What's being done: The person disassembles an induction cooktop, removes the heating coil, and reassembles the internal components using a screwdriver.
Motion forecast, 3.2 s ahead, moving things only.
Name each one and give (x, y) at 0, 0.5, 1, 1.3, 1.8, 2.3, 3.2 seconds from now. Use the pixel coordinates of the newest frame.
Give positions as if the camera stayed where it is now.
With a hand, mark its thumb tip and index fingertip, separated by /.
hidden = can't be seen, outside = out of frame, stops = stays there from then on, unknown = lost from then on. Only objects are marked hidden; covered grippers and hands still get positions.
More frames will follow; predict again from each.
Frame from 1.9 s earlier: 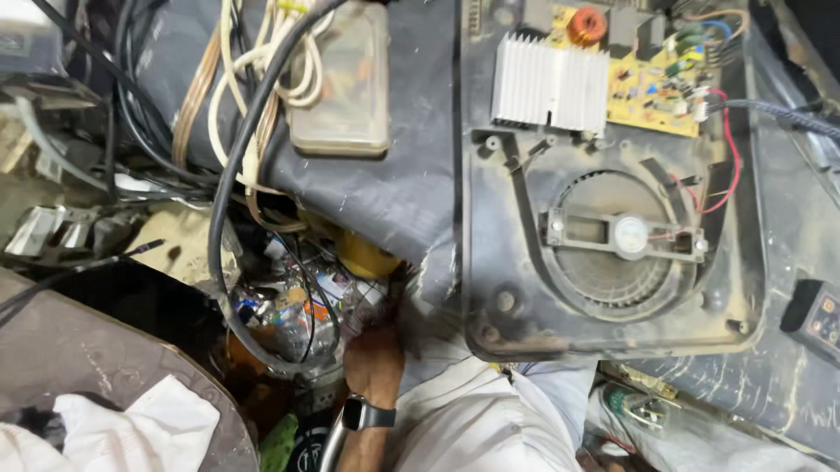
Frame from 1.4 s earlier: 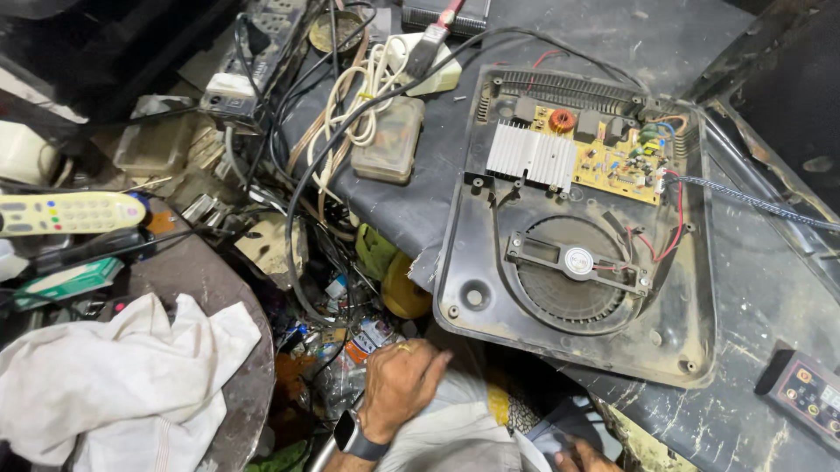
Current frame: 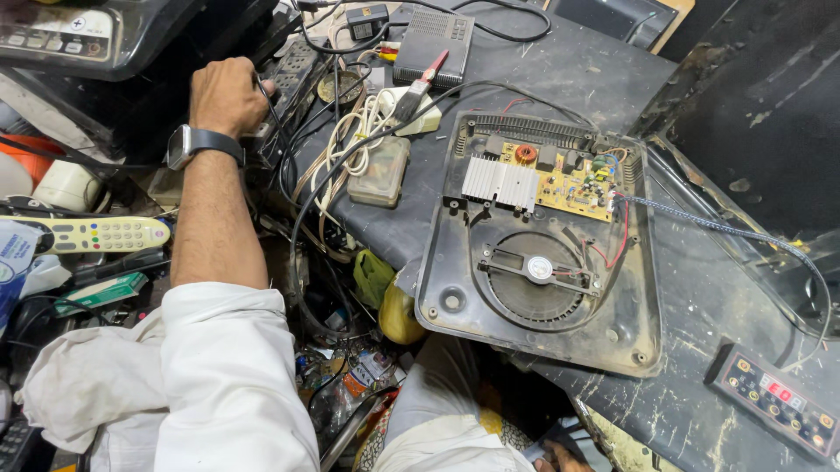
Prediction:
black plug with thin cord: (252, 84) (238, 78) (223, 70) (213, 66) (127, 199) hidden hidden
right hand: (526, 448)/(539, 422) outside (538, 462)/(547, 447) (534, 454)/(547, 441) (526, 447)/(538, 434) (539, 453)/(547, 443) (520, 424)/(527, 414)

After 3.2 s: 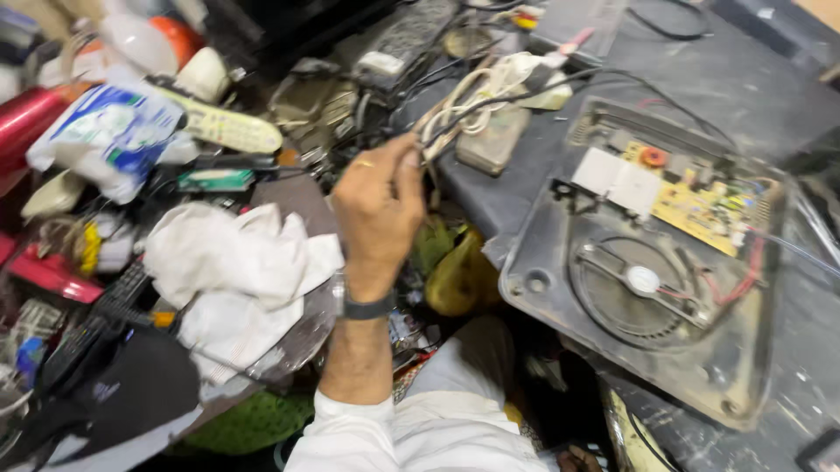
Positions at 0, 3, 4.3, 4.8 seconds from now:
right hand: (557, 425)/(566, 420) (395, 24)/outside unknown

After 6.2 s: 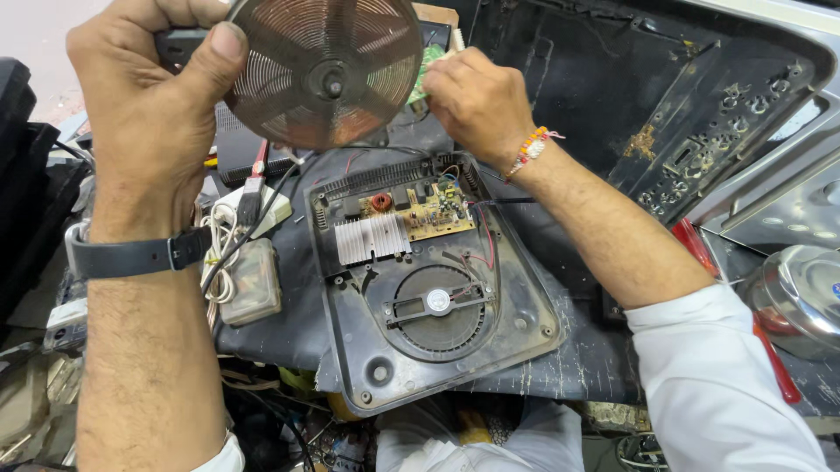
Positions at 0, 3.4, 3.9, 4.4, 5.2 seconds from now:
copper heating coil with attached circuit board: (325, 72) hidden (401, 122) (409, 199) (415, 211)
left hand: (239, 23)/(225, 18) (165, 460)/outside (278, 418)/(227, 440) (329, 383)/(316, 379) (361, 282)/(356, 257)

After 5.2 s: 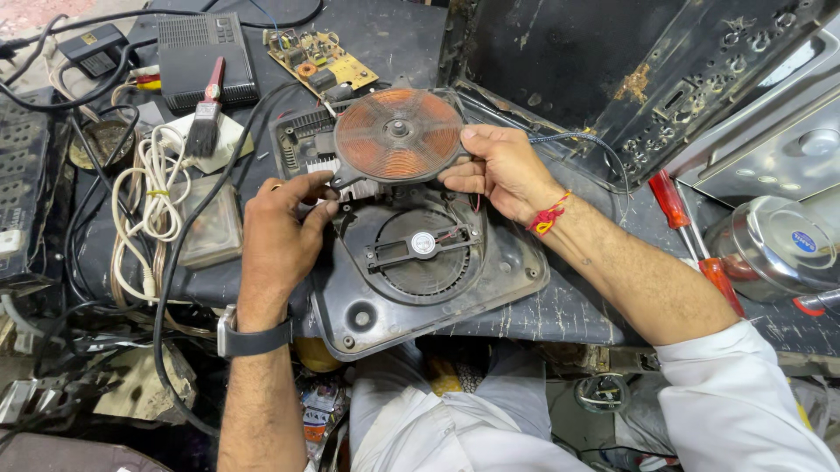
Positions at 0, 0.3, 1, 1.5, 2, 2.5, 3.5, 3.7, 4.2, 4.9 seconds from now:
copper heating coil with attached circuit board: (399, 132) (402, 131) (396, 139) (408, 152) (406, 154) (406, 159) (395, 152) (400, 153) (407, 140) (409, 156)
left hand: (336, 208)/(332, 179) (341, 206)/(330, 173) (345, 204)/(336, 188) (349, 199)/(343, 183) (340, 194)/(334, 184) (348, 202)/(333, 180) (302, 198)/(292, 195) (310, 197)/(299, 197) (328, 184)/(316, 182) (341, 201)/(333, 190)
right hand: (468, 132)/(448, 137) (468, 132)/(446, 135) (462, 139)/(441, 136) (476, 167)/(469, 159) (480, 192)/(467, 168) (474, 207)/(470, 183) (477, 193)/(475, 175) (480, 191)/(475, 177) (482, 198)/(481, 183) (478, 197)/(477, 188)

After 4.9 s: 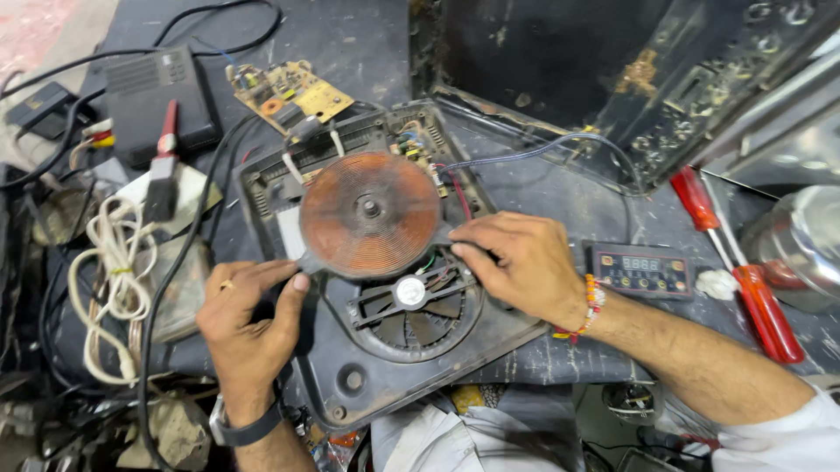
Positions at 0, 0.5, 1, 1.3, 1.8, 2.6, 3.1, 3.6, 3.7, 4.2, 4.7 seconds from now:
copper heating coil with attached circuit board: (370, 214) (378, 210) (379, 212) (381, 208) (387, 205) (386, 203) (386, 206) (386, 209) (386, 204) (324, 29) outside
left hand: (301, 276)/(289, 267) (300, 288)/(302, 270) (317, 287)/(305, 274) (317, 289)/(308, 272) (322, 284)/(312, 267) (314, 274)/(307, 262) (322, 283)/(309, 258) (318, 284)/(307, 263) (318, 286)/(310, 266) (282, 273)/(260, 244) (268, 268)/(254, 242)
right hand: (458, 250)/(456, 239) (462, 252)/(461, 238) (456, 250)/(453, 223) (458, 242)/(457, 219) (462, 240)/(461, 216) (469, 245)/(464, 213) (463, 250)/(458, 207) (464, 252)/(458, 200) (463, 243)/(449, 207) outside outside

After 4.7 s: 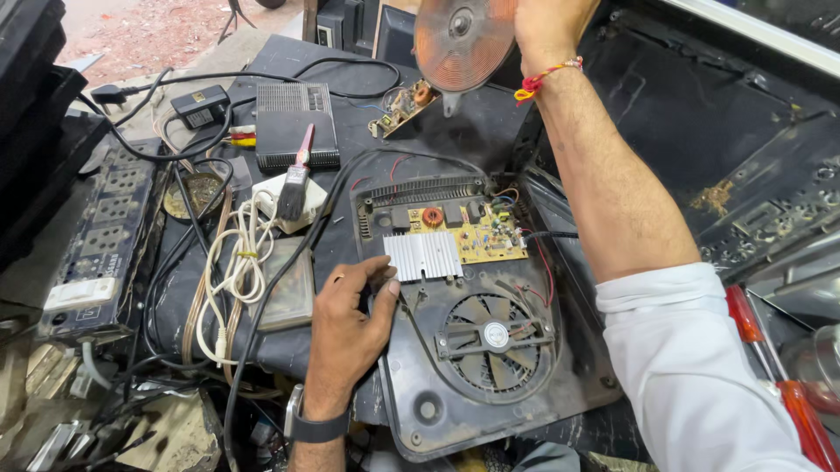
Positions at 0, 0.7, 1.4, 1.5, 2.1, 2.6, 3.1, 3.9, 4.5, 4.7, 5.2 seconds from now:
copper heating coil with attached circuit board: (462, 31) (429, 97) (422, 113) (419, 112) (408, 90) stops
open cooktop base with fan and circuit board: (479, 304) (479, 304) (479, 304) (479, 304) (479, 304) (479, 304) (479, 304) (479, 304) (498, 309) (512, 313) (520, 317)
left hand: (392, 283)/(385, 258) (383, 279)/(376, 254) (386, 279)/(380, 254) (387, 280)/(380, 256) (396, 283)/(391, 259) (402, 279)/(397, 257) (411, 293)/(399, 269) (449, 265)/(431, 213) (403, 201)/(416, 187) (418, 196)/(437, 181) (468, 278)/(456, 240)
right hand: outside (419, 16)/(421, 8) (440, 164)/(446, 119) (442, 162)/(441, 115) (434, 125)/(412, 98) (456, 167)/(436, 135) (665, 327)/(645, 271) (675, 301)/(672, 282) (598, 242)/(606, 245) (608, 249)/(619, 249) (621, 250)/(620, 245)

